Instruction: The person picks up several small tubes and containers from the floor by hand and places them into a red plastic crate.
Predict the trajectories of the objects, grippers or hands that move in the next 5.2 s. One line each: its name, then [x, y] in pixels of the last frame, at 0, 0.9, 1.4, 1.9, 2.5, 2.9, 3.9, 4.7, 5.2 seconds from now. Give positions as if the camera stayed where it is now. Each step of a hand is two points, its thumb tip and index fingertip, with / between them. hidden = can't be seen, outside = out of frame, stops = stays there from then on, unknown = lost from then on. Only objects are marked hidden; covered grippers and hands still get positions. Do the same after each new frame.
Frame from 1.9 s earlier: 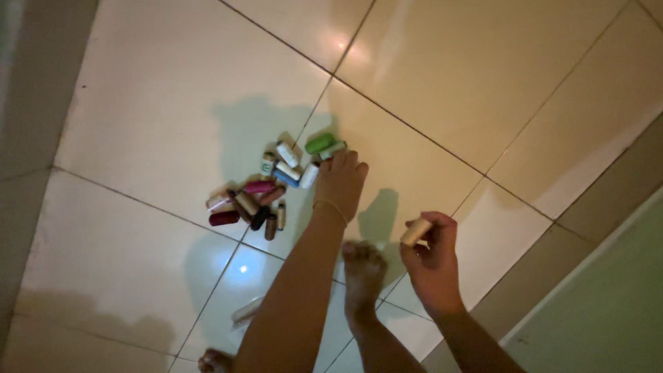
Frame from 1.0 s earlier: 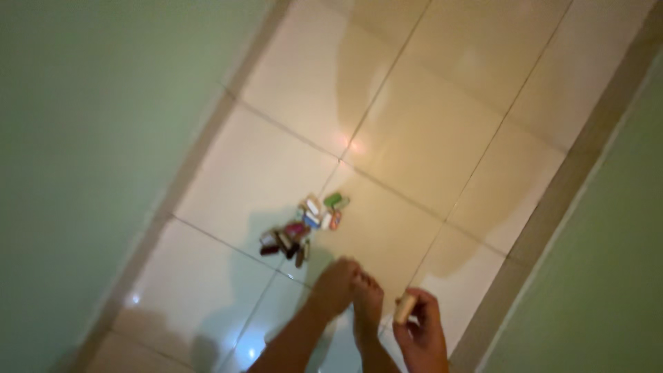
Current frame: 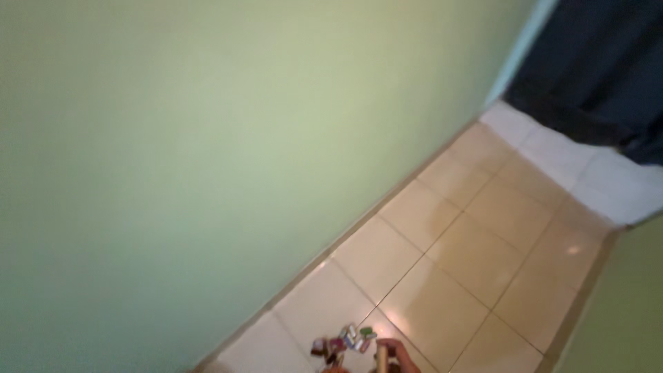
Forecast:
tan thread spool: [382, 358] outside outside outside outside outside outside stops
left hand: [348, 354]/[348, 350] outside outside outside outside outside outside outside outside
right hand: [379, 372]/[381, 343] outside outside outside outside outside outside outside outside

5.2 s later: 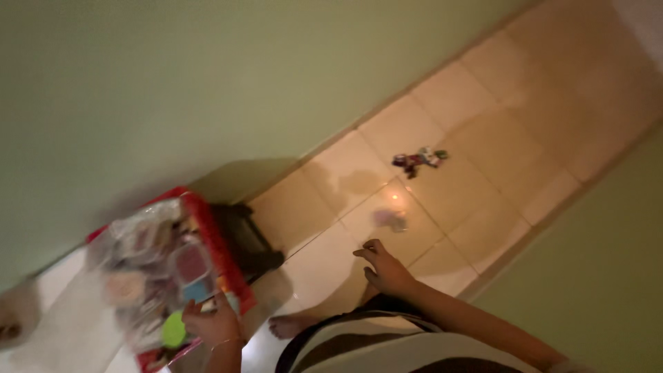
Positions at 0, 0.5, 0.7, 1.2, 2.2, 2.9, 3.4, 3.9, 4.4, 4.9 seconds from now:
bright green thread spool: [441, 154] [441, 154] [441, 154] [441, 154] [441, 154] [441, 154] [452, 149] [455, 138] [484, 114] [491, 113]
pale green thread spool: hidden hidden hidden hidden [507, 119] [471, 141] [478, 148] [502, 139] [562, 86] [556, 63]
left hand: [220, 291]/[191, 302] [379, 210]/[362, 199] [414, 197]/[399, 184] [440, 169]/[431, 158] [468, 135]/[462, 130] [463, 142]/[465, 134] [458, 140]/[457, 137] [470, 129]/[465, 123] [513, 91]/[504, 88] [521, 90]/[507, 89]
right hand: [366, 272]/[356, 253] [480, 252]/[476, 234] [502, 248]/[500, 231] [512, 230]/[513, 215] [512, 156]/[515, 150] [471, 149]/[472, 141] [475, 157]/[479, 152] [494, 155]/[498, 152] [550, 107]/[552, 105] [554, 80]/[554, 74]

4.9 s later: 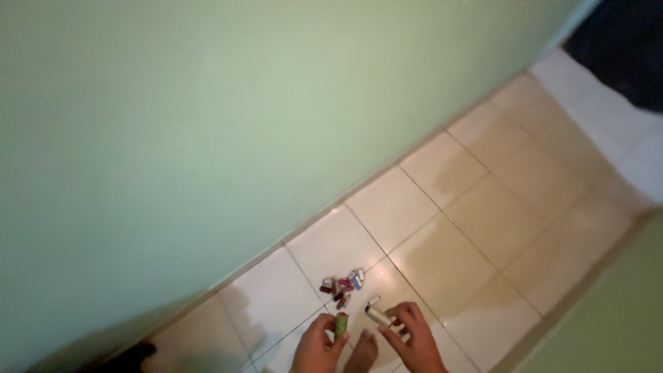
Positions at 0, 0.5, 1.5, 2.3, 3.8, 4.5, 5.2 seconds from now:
bright green thread spool: [340, 325] outside outside outside outside outside hidden
pale green thread spool: [379, 315] outside outside outside outside outside outside
left hand: [347, 335]/[336, 324] outside outside outside outside outside outside
right hand: [382, 329]/[387, 316] outside outside outside outside outside outside

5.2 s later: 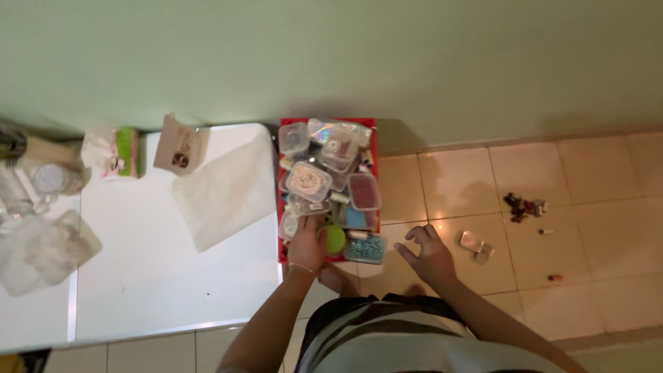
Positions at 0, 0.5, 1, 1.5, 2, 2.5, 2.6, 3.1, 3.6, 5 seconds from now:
white thread spool with dark core: [546, 232] [546, 232] [546, 232] [546, 232] [546, 232] [546, 232] [546, 232] [546, 232] [546, 232] outside
orange thread spool: [555, 278] [555, 278] [555, 278] [555, 278] [555, 278] [555, 278] [555, 278] [555, 278] [562, 275] outside
left hand: [325, 229]/[320, 216] [419, 251]/[415, 242] [596, 308]/[591, 298] outside outside outside outside [651, 245]/[646, 239] [578, 234]/[579, 224] outside
right hand: [397, 248]/[410, 240] [485, 272]/[497, 269] [604, 334]/[612, 335] [653, 349]/[658, 355] outside outside outside [616, 286]/[623, 291] [577, 268]/[585, 269] outside

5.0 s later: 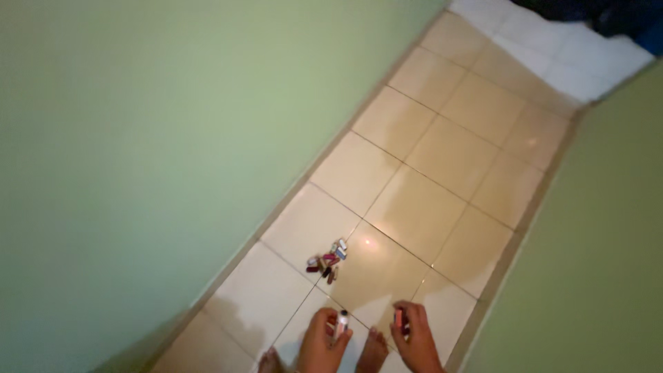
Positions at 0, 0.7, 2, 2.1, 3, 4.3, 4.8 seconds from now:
white thread spool with dark core: [341, 324] outside outside outside outside outside outside
orange thread spool: [399, 319] outside outside outside outside hidden hidden
left hand: [349, 335]/[336, 318] outside outside outside outside outside outside
right hand: [394, 325]/[398, 307] outside outside outside outside outside outside

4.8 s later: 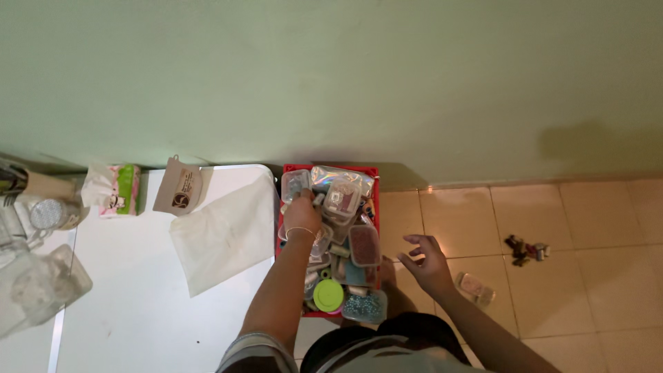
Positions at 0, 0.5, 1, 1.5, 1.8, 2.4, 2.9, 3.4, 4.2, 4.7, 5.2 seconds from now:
white thread spool: hidden hidden hidden hidden hidden hidden [542, 269] [542, 269] [542, 269] [547, 268] [552, 289]
left hand: [318, 206]/[311, 197] [316, 222]/[310, 208] [371, 258]/[363, 247] [540, 354]/[533, 340] [589, 371]/[584, 358] [642, 326]/[636, 314] outside outside [610, 268]/[606, 263] [575, 253]/[576, 244] [568, 249]/[567, 242]
right hand: [401, 257]/[408, 239] [404, 258]/[408, 242] [445, 282]/[451, 267] outside outside outside outside outside [615, 268]/[622, 258] [602, 264]/[606, 256] [614, 276]/[619, 271]

